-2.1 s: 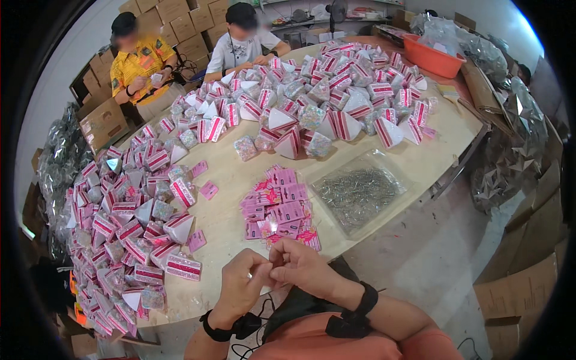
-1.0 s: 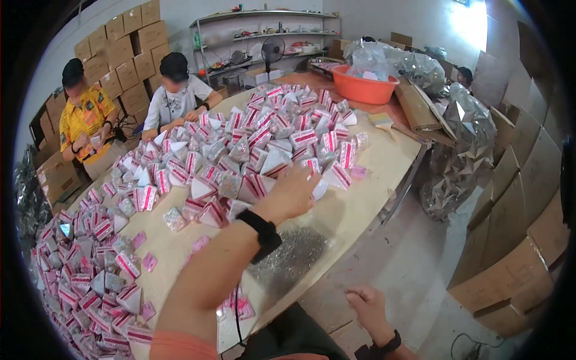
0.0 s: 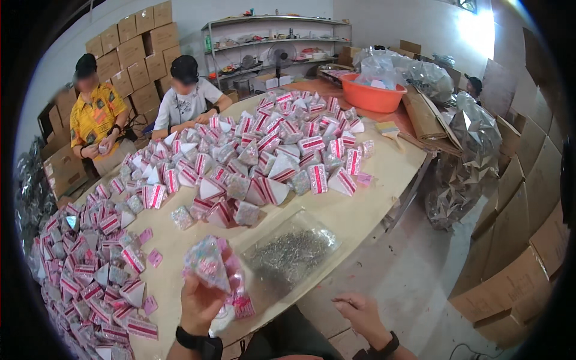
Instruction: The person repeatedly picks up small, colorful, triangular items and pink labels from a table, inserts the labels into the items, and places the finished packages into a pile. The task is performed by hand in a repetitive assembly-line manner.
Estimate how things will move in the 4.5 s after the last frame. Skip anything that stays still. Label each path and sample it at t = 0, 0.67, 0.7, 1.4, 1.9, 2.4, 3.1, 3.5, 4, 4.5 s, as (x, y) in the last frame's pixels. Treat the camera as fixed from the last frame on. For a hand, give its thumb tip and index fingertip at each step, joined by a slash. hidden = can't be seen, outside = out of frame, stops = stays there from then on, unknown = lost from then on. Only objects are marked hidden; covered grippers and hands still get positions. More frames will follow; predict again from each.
wrapped triangular cake-slice toy with sprinkles: (207, 262) (193, 302) (191, 304) (175, 310) (174, 313) (175, 313) (176, 311) (180, 311) (182, 311) (189, 311)
left hand: (188, 269)/(213, 247) (179, 310)/(193, 291) (181, 313)/(191, 292) (187, 326)/(176, 298) (192, 329)/(173, 302) (192, 329)/(172, 302) (193, 326)/(173, 302) (203, 324)/(173, 303) (204, 323)/(177, 302) (203, 323)/(185, 305)
right hand: (336, 307)/(333, 301) (220, 326)/(214, 315) (217, 326)/(211, 316) (201, 329)/(196, 325) (203, 329)/(199, 325) (206, 328)/(201, 324) (208, 326)/(205, 324) (210, 322)/(207, 320) (210, 318)/(207, 314) (206, 316)/(207, 311)

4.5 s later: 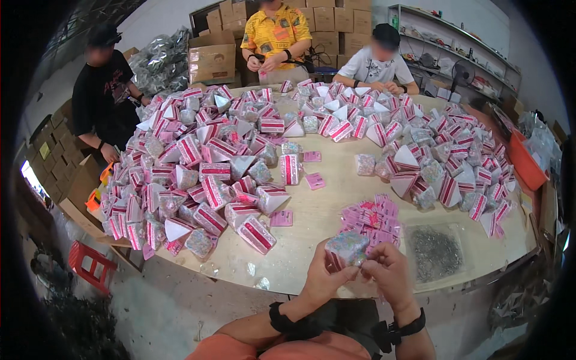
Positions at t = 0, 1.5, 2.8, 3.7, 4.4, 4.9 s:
left hand: (353, 268)/(341, 242) (334, 265)/(335, 247) (360, 226)/(351, 217) (370, 226)/(368, 214) (441, 247)/(438, 242) (437, 244)/(434, 245)
right hand: (365, 263)/(368, 259) (436, 256)/(436, 255) (444, 244)/(446, 246) (442, 245)/(445, 246) (456, 238)/(453, 241) (456, 238)/(452, 240)

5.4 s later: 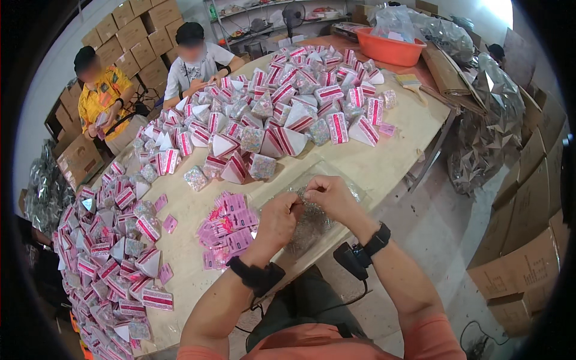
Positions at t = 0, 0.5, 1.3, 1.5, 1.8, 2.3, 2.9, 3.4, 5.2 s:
pink paper label: hidden hidden hidden hidden hidden (215, 205) (234, 264) (222, 265) hidden
small metal pin: hidden (310, 189) (293, 248) (295, 253) (296, 270) (294, 269) (248, 248) (230, 259) hidden
left hand: (299, 208)/(299, 204) (300, 208)/(296, 199) (248, 242)/(246, 240) (221, 232)/(216, 225) (248, 222)/(241, 210) (214, 210)/(211, 211) (223, 259)/(225, 263) (223, 271)/(215, 258) (234, 276)/(237, 282)
right hand: (307, 195)/(310, 195) (311, 186)/(311, 188) (299, 249)/(296, 243) (300, 255)/(298, 250) (300, 265)/(298, 262) (300, 260)/(297, 259) (255, 244)/(255, 240) (234, 252)/(235, 250) (243, 287)/(240, 277)

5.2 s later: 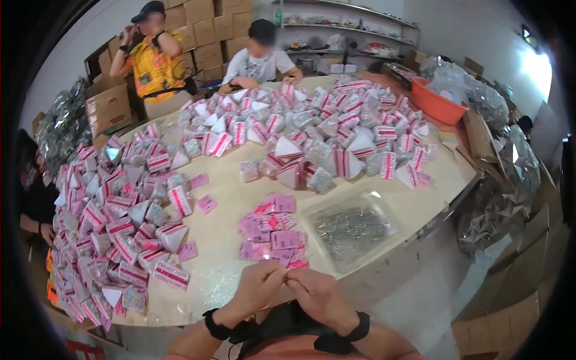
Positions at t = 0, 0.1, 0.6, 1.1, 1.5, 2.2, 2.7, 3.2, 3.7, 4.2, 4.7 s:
wrapped triangular cake-slice toy with sprinkles: (290, 175) (290, 175) (296, 171) (287, 175) (267, 198) (263, 267) (235, 260) (227, 262) (224, 263) (228, 265) (231, 265)
pink paper label: hidden hidden hidden (358, 302) (354, 308) (304, 302) hidden hidden hidden hidden hidden
small metal pin: hidden hidden (342, 272) (340, 271) (329, 272) hidden hidden hidden hidden hidden hidden
left hand: (284, 271)/(283, 277) (283, 259)/(280, 265) (298, 163)/(286, 158) (279, 167)/(279, 156) (241, 191)/(250, 193) (233, 262)/(257, 252) (242, 281)/(225, 246) (239, 279)/(210, 246) (238, 281)/(208, 248) (244, 281)/(211, 250) (247, 283)/(221, 261)
right hand: (291, 283)/(291, 273) (301, 279)/(301, 270) (346, 276)/(344, 271) (345, 276)/(343, 272) (333, 278)/(331, 274) (289, 270)/(285, 264) (266, 276)/(263, 263) (253, 283)/(249, 274) (251, 283)/(248, 278) (257, 282)/(252, 277) (263, 279)/(257, 274)

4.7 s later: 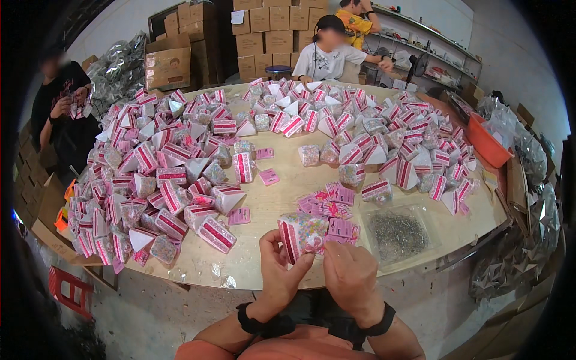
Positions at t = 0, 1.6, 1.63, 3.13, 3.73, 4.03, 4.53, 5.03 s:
left hand: (311, 256)/(287, 231) (323, 256)/(289, 226) (322, 255)/(289, 226) (243, 175)/(243, 163) (306, 256)/(308, 246) (303, 260)/(306, 251) (311, 257)/(312, 247) (347, 241)/(348, 230)
right hand: (330, 254)/(328, 247) (333, 249)/(333, 248) (333, 248)/(333, 248) (388, 229)/(385, 228) (401, 241)/(401, 236) (408, 231)/(408, 231) (402, 236)/(404, 233) (412, 231)/(410, 224)

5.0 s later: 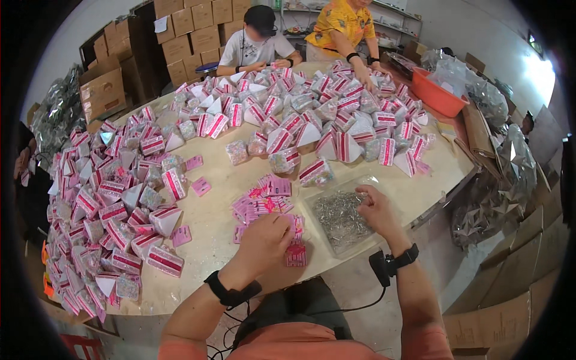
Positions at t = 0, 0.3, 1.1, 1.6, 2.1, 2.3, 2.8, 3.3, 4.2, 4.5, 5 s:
pink paper label: hidden hidden (281, 236) (283, 244) (290, 269) (287, 271) (301, 284) (284, 282) hidden hidden hidden
small metal pin: hidden (355, 204) (310, 222) (295, 227) hidden hidden hidden hidden hidden hidden (293, 262)
left hand: (289, 237)/(286, 225) (288, 232)/(289, 215) (294, 249)/(280, 215) (295, 255)/(285, 224) (275, 238)/(273, 237) (272, 240)/(270, 239) (281, 273)/(290, 243) (267, 261)/(263, 258) (284, 263)/(279, 267) (288, 259)/(278, 263) (293, 234)/(287, 237)
right hand: (363, 207)/(360, 200) (359, 209)/(356, 206) (317, 219)/(317, 217) (305, 222)/(301, 220) (287, 235)/(283, 235) (285, 237)/(281, 238) (284, 257)/(280, 262) (272, 264)/(270, 258) (286, 277)/(279, 263) (286, 267)/(288, 255) (306, 262)/(308, 253)

